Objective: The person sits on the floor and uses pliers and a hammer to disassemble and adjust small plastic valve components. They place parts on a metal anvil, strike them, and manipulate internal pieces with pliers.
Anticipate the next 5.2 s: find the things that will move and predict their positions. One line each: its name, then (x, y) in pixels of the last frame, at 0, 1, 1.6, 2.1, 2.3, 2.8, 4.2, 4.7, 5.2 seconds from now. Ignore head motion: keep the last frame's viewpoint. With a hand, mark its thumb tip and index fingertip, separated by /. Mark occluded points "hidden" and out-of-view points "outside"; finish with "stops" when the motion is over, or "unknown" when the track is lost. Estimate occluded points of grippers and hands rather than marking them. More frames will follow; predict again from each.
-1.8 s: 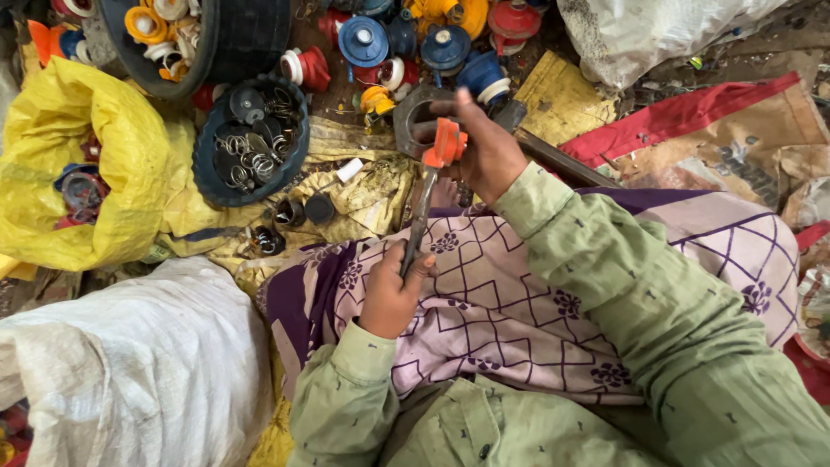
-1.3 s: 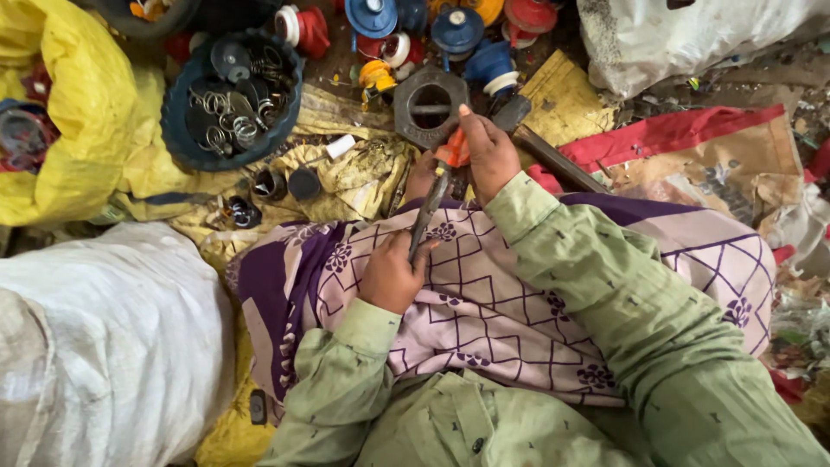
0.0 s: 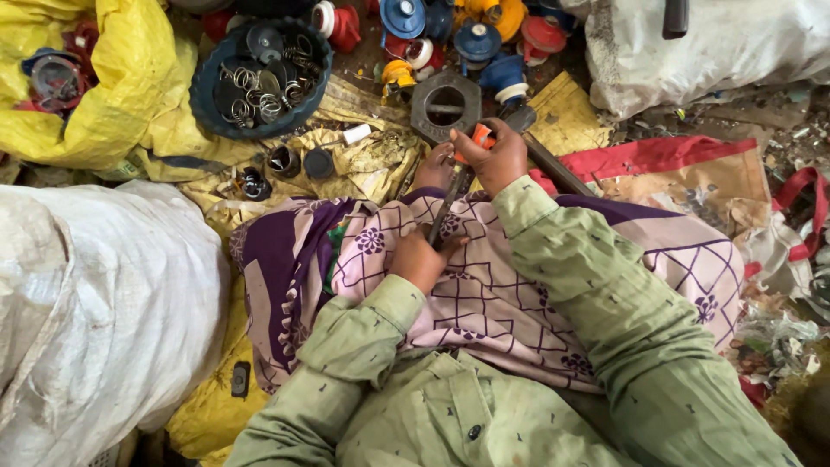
metal pliers: (445, 210) (456, 233) (452, 224) (458, 236) (458, 233) (449, 222) (447, 226) (462, 236) (439, 225)
orange plastic valve: (477, 140) (496, 158) (486, 166) (497, 164) (499, 168) (483, 169) (482, 167) (506, 165) (480, 162)
left hand: (468, 238)/(437, 243) (447, 251)/(445, 283) (458, 257)/(420, 252) (430, 265)/(440, 294) (449, 258)/(446, 288) (461, 259)/(422, 258) (459, 271)/(425, 264) (452, 274)/(451, 303) (452, 259)/(413, 250)
right hand: (455, 133)/(469, 133) (491, 128)/(472, 113) (480, 121)/(483, 118) (507, 120)/(472, 120) (490, 126)/(483, 132) (482, 128)/(480, 135) (463, 133)/(465, 129) (512, 139)/(493, 126) (464, 138)/(469, 132)

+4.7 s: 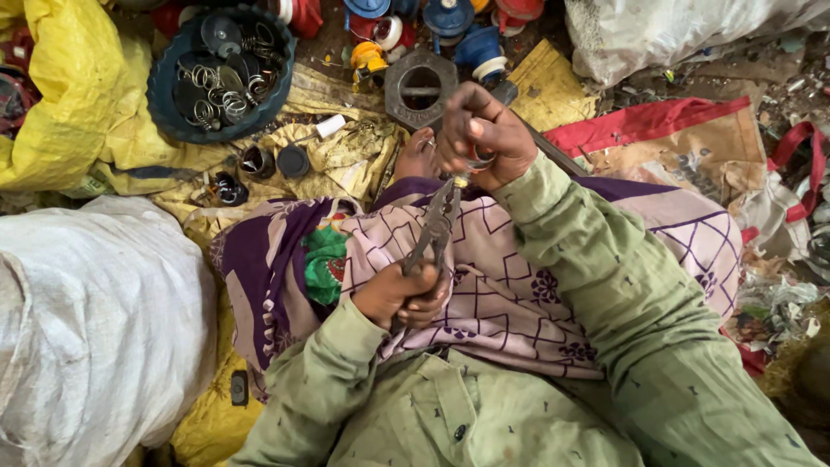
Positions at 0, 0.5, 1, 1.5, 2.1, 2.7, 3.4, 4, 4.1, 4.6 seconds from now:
metal pliers: (436, 230) (416, 218) (439, 231) (434, 227) (434, 230) (416, 219) (438, 232) (449, 238) (455, 239) (438, 229)
orange plastic valve: (472, 153) (452, 148) (474, 148) (454, 135) (464, 147) (449, 127) (474, 144) (482, 152) (483, 151) (473, 136)
left hand: (428, 271)/(431, 300) (431, 253)/(391, 246) (409, 263)/(429, 303) (460, 269)/(438, 281) (428, 270)/(434, 293) (445, 259)/(421, 271) (408, 262)/(437, 303) (432, 269)/(454, 309) (457, 274)/(439, 312) (427, 260)/(446, 249)
right hand: (475, 124)/(455, 112) (431, 124)/(437, 118) (461, 117)/(456, 116) (462, 90)/(438, 88) (449, 123)/(448, 120) (458, 106)/(441, 83) (459, 123)/(464, 123) (489, 118)/(479, 131) (495, 108)/(480, 126) (474, 80)/(470, 104)

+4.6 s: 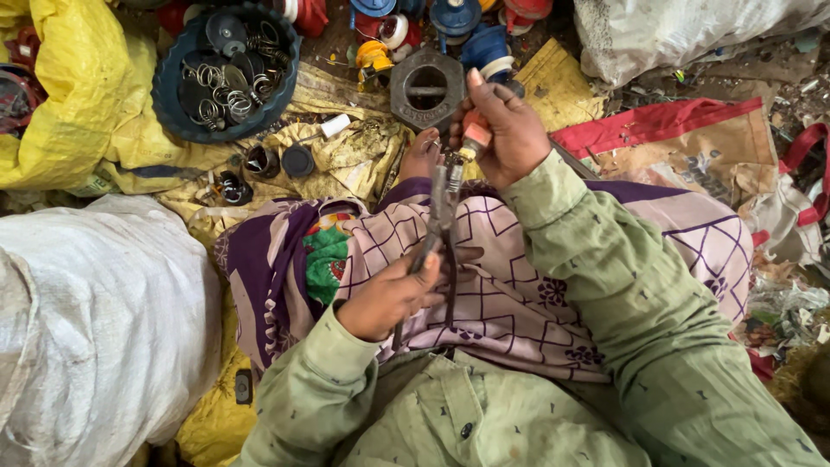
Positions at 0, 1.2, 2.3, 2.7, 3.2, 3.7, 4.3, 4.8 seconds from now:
metal pliers: (440, 227) (443, 232) (429, 224) (395, 199) (401, 154) (422, 137) (433, 122) (431, 129)
orange plastic valve: (476, 134) (473, 148) (457, 140) (422, 113) (417, 100) (433, 86) (441, 71) (443, 79)
wooden-handled hammer: (560, 148) (560, 148) (560, 148) (560, 148) (560, 148) (489, 136) (507, 125) (467, 114)
left hand: (428, 259)/(447, 248) (426, 255)/(473, 259) (415, 253)/(430, 288) (416, 242)/(392, 244) (399, 186)/(387, 180) (435, 175)/(414, 180) (434, 150)/(424, 151) (415, 146)/(421, 150)
right hand: (478, 77)/(473, 101) (483, 87)/(468, 117) (480, 90)/(442, 112) (539, 37)/(499, 64) (555, 87)/(566, 97) (574, 148)/(598, 135) (581, 139)/(613, 133) (564, 108)/(595, 107)

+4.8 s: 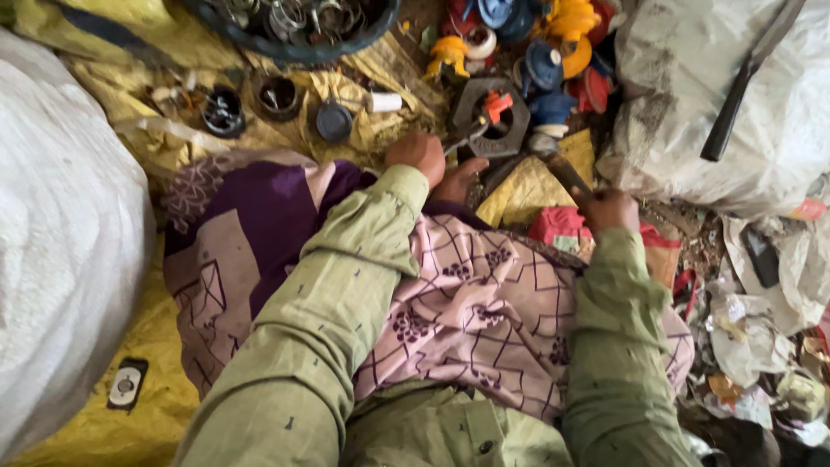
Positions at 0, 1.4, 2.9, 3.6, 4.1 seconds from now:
orange plastic valve: (497, 105) (492, 84) hidden hidden hidden
wooden-handled hammer: (565, 174) (585, 126) (619, 157) (568, 164) (568, 164)
left hand: (434, 151)/(431, 155) (430, 149)/(424, 149) (431, 156)/(424, 159) (461, 144)/(435, 139) (464, 134)/(445, 132)
right hand: (576, 191)/(591, 200) (543, 156)/(554, 166) (595, 184)/(631, 185) (522, 128)/(538, 111) (515, 68)/(533, 72)

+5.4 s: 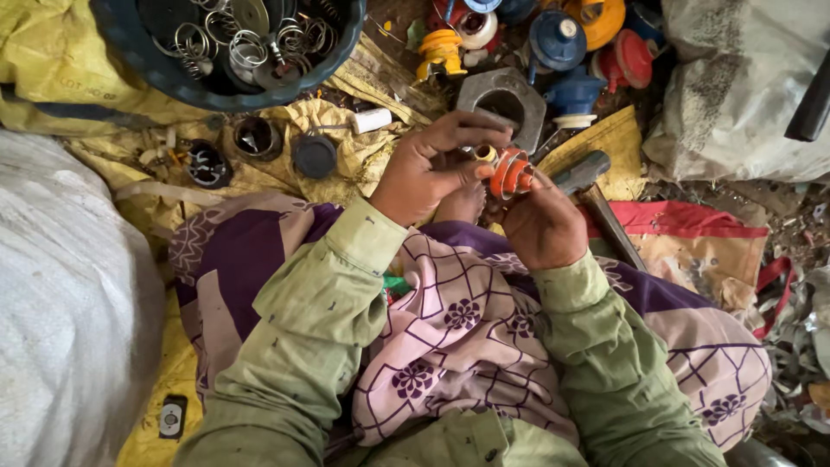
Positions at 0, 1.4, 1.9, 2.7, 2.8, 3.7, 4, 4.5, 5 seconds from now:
metal pliers: hidden (426, 182) (426, 182) (439, 157) (437, 154) (384, 153) stops
orange plastic valve: (510, 174) (406, 62) (392, 86) stops
wooden-handled hammer: (597, 205) (597, 205) (597, 205) (597, 205) (597, 205) (597, 205) (597, 205) (601, 217) (622, 204)
blue valve with white collar: (575, 99) (575, 99) (575, 99) (597, 85) (601, 80) (477, 140) (469, 127) (475, 149) (472, 143)
left hand: (488, 175)/(501, 142) (382, 97)/(404, 91) (439, 107)/(450, 107) (419, 165)/(418, 164) (414, 155)/(415, 156) (492, 162)/(476, 122) (479, 151)/(472, 130) (478, 172)/(448, 129) (480, 170)/(445, 132)
right hand: (540, 185)/(511, 163) (525, 177)/(492, 169) (579, 127)/(617, 108) (597, 99)/(616, 95) (617, 99)/(616, 88) (492, 160)/(466, 156) (640, 174)/(640, 151) (587, 240)/(622, 226) (610, 214)/(653, 197)

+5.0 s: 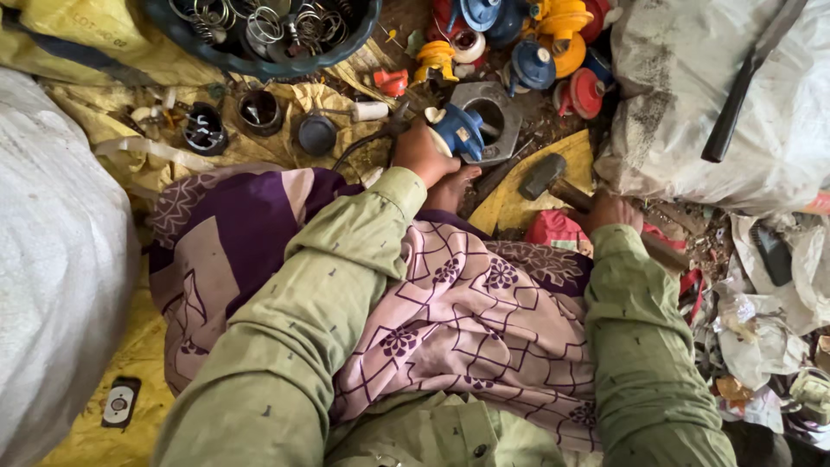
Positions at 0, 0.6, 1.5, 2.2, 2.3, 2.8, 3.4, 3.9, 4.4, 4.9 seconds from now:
wooden-handled hammer: (575, 196) (586, 145) (524, 157) (581, 156) (606, 152) (582, 166) (514, 164) (512, 165) (606, 149) (560, 200)
blue valve with white collar: (455, 131) (458, 135) (453, 134) (453, 141) (448, 143) (443, 148) (443, 138) (443, 137) (434, 147) (427, 144)
left hand: (459, 162)/(429, 129) (464, 163)/(436, 129) (458, 165)/(432, 136) (455, 168)/(428, 130) (449, 170)/(425, 132) (444, 175)/(434, 135) (451, 160)/(444, 161) (451, 161)/(446, 155) (432, 177)/(410, 146) (424, 170)/(403, 140)
right hand: (565, 212)/(598, 199) (567, 175)/(572, 199) (514, 185)/(522, 189) (562, 175)/(559, 193) (594, 170)/(608, 178) (565, 185)/(609, 185) (505, 190)/(518, 201) (505, 189)/(531, 199) (583, 170)/(614, 181) (557, 188)/(577, 170)

